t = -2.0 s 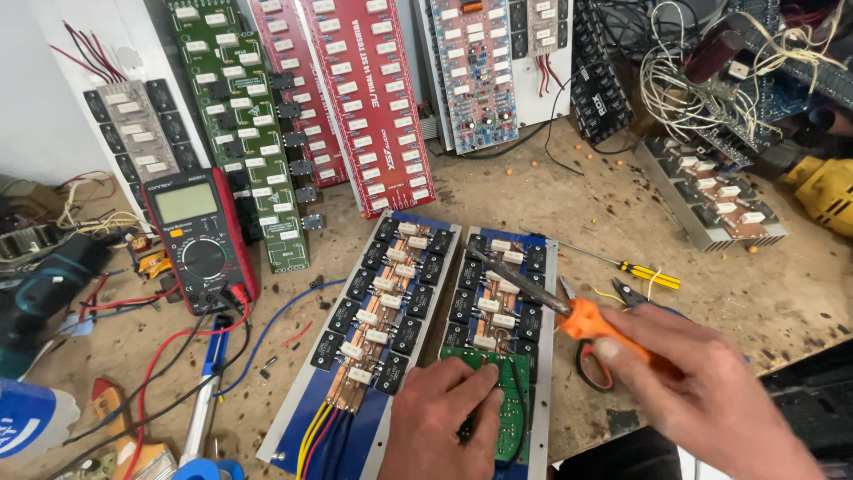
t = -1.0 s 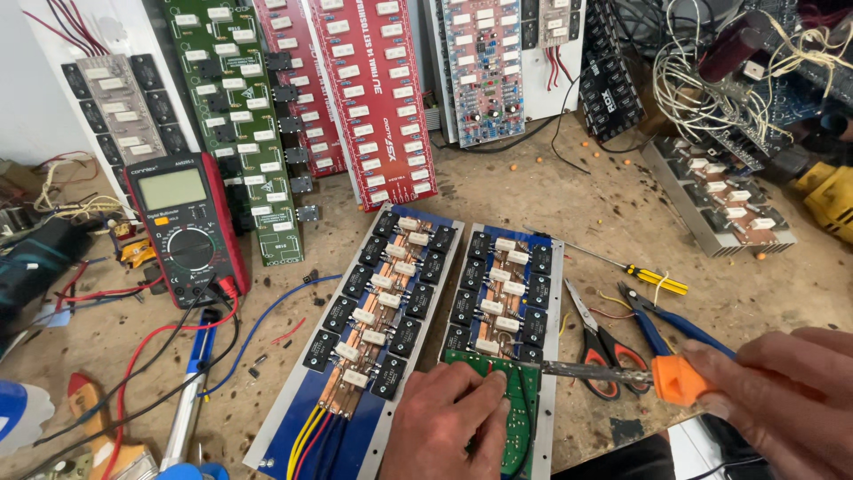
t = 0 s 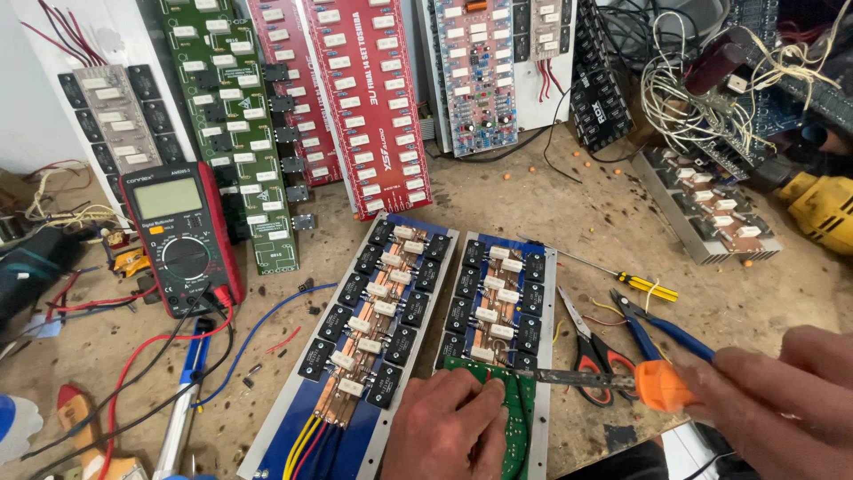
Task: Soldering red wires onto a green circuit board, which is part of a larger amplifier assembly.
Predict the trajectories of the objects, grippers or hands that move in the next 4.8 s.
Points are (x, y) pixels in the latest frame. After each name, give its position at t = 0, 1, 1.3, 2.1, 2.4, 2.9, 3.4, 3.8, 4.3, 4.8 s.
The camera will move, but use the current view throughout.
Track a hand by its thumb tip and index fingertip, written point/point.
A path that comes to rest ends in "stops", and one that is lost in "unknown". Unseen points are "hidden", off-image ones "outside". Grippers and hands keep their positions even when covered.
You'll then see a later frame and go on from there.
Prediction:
orange-handled soldering iron: (661, 385) (664, 388) (663, 386) (665, 386) (664, 387) (666, 388) (670, 382) (678, 382) (677, 382) (685, 378)
right hand: (686, 401)/(680, 356) (691, 400)/(689, 358) (691, 398)/(694, 360) (709, 394)/(697, 359) (772, 393)/(701, 355) (725, 411)/(692, 353) (702, 402)/(706, 361) (738, 398)/(715, 360) (741, 400)/(718, 364) (725, 399)/(725, 354)

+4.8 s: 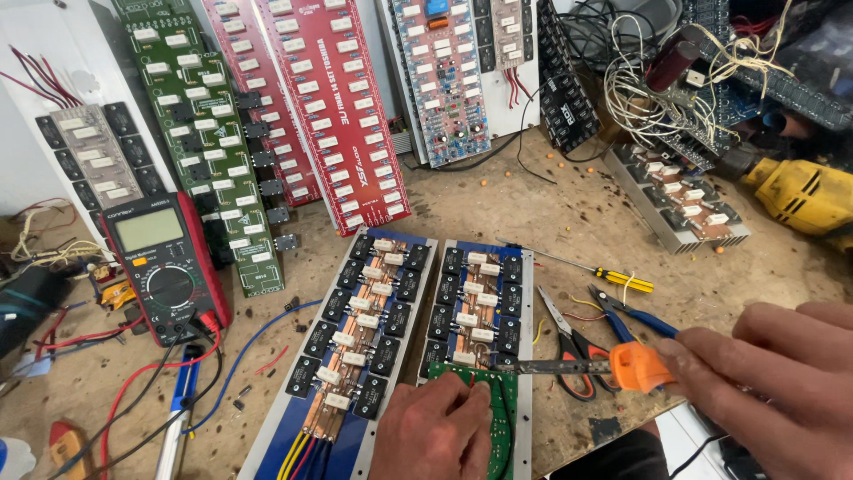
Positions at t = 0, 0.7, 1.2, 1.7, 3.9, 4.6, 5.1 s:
orange-handled soldering iron: (637, 367) (667, 378) (633, 390) (597, 405) (545, 397) (537, 394) (612, 380)
short red wire: (472, 379) (469, 379) (437, 442) stops
yellow wire: hidden hidden outside outside outside (441, 400) (453, 392)
left hand: (486, 411)/(490, 387) (481, 411)/(487, 400) (442, 416)/(453, 398) outside/(355, 472) outside (441, 415)/(440, 409) (451, 410)/(451, 401)
right hand: (673, 383)/(671, 341) (681, 402)/(686, 376) (646, 413)/(647, 400) (549, 449)/(536, 425) (508, 446)/(514, 422) (508, 444)/(512, 410) (632, 408)/(626, 362)

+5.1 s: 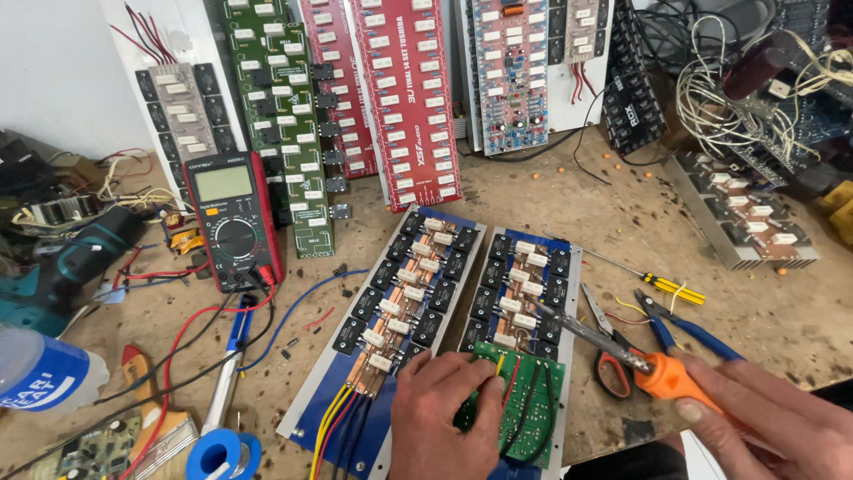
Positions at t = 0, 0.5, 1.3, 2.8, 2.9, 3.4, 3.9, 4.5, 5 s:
orange-handled soldering iron: (662, 376) (680, 394) (673, 387) (709, 269) stops
blue-handled wire cutters: (673, 328) (673, 328) (673, 328) (681, 335) (702, 332) (642, 441) (625, 443) (630, 450) (641, 467)
yellow wire: (500, 365) (502, 365) (503, 367) (520, 438) (520, 436) (543, 440) (546, 445) (552, 456) (557, 466)
left hand: (499, 381)/(498, 373) (500, 375)/(501, 372) (501, 376)/(506, 375) (514, 438)/(522, 440) (512, 436)/(522, 439) (524, 447)/(542, 463) (527, 454)/(540, 471) (524, 471)/outside (522, 471)/outside
right hand: (683, 403)/(681, 359) (700, 418)/(691, 366) (694, 411)/(685, 361) (686, 368)/(710, 341) (711, 359)/(735, 349) (620, 467)/(642, 438) (614, 475)/(638, 454) (626, 476)/(652, 456) outside/(690, 479)

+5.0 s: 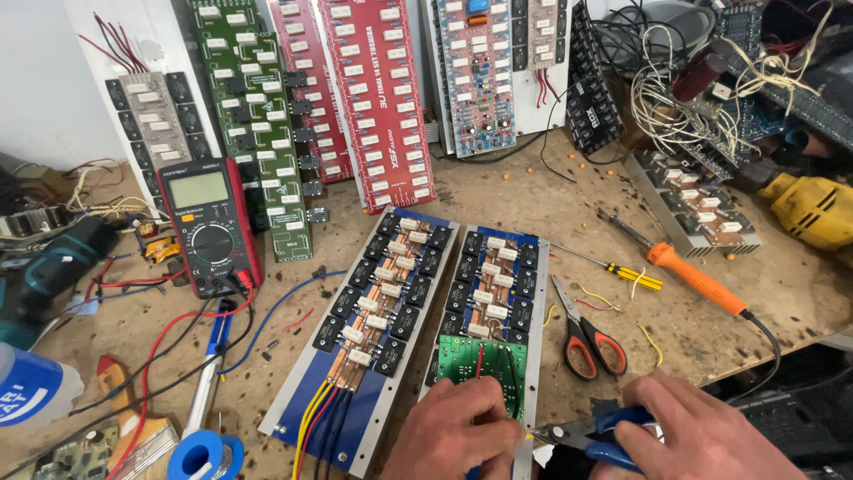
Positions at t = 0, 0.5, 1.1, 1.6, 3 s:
orange-handled soldering iron: (662, 255) (662, 255) (662, 255) (662, 255) (632, 356)
blue-handled wire cutters: (604, 436) (616, 445) (677, 352) (660, 351) (660, 351)
yellow wire: (526, 437) (547, 429) (477, 376) (459, 359) (479, 355)
left hand: (494, 443)/(490, 469) (518, 436)/(525, 461) (475, 388)/(480, 383) (460, 367)/(461, 379) (473, 369)/(470, 388)
right hand: (593, 461)/(649, 446) (592, 449)/(624, 456) (668, 373)/(712, 377) (719, 295)/(728, 293) (656, 367)/(646, 328)

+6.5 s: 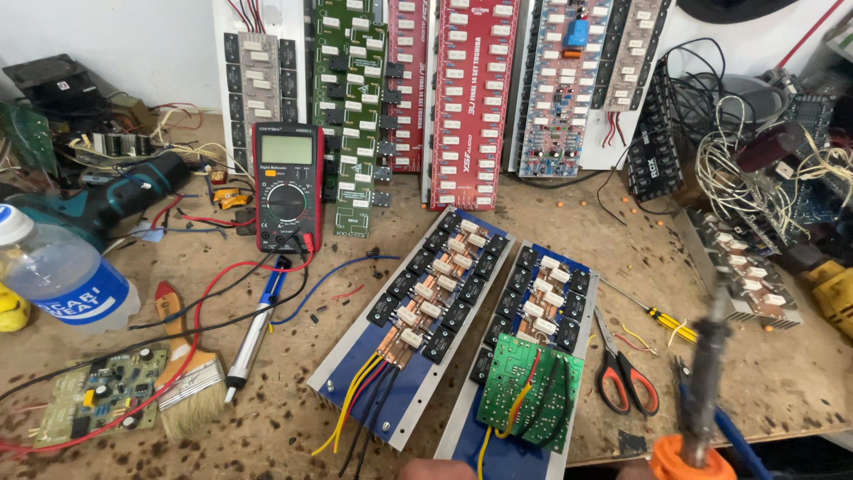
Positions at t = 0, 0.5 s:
orange-handled soldering iron: (690, 460) (787, 455)
left hand: outside/(430, 460) (442, 413)/(447, 410)
right hand: (658, 445)/(677, 447) (792, 405)/(776, 435)

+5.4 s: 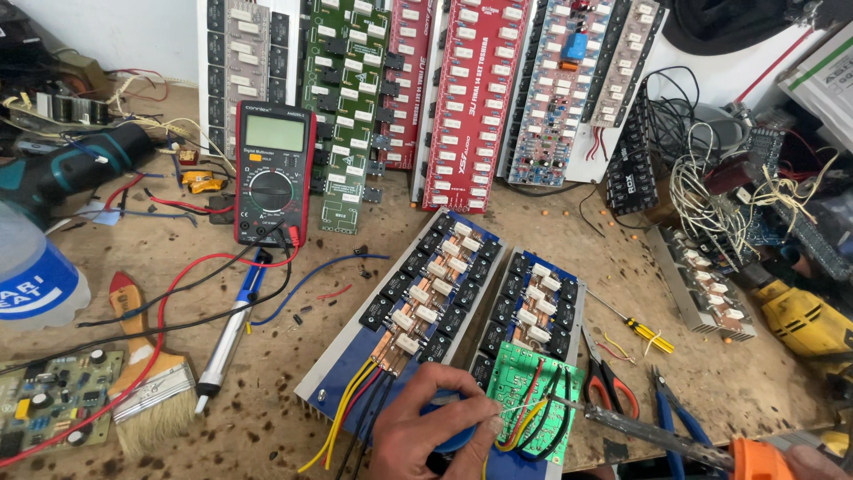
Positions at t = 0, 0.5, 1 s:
blue solder spool: (450, 424) (452, 419) (330, 406)
left hand: (500, 409)/(500, 410) (503, 405)/(502, 407) (382, 379)/(379, 363)

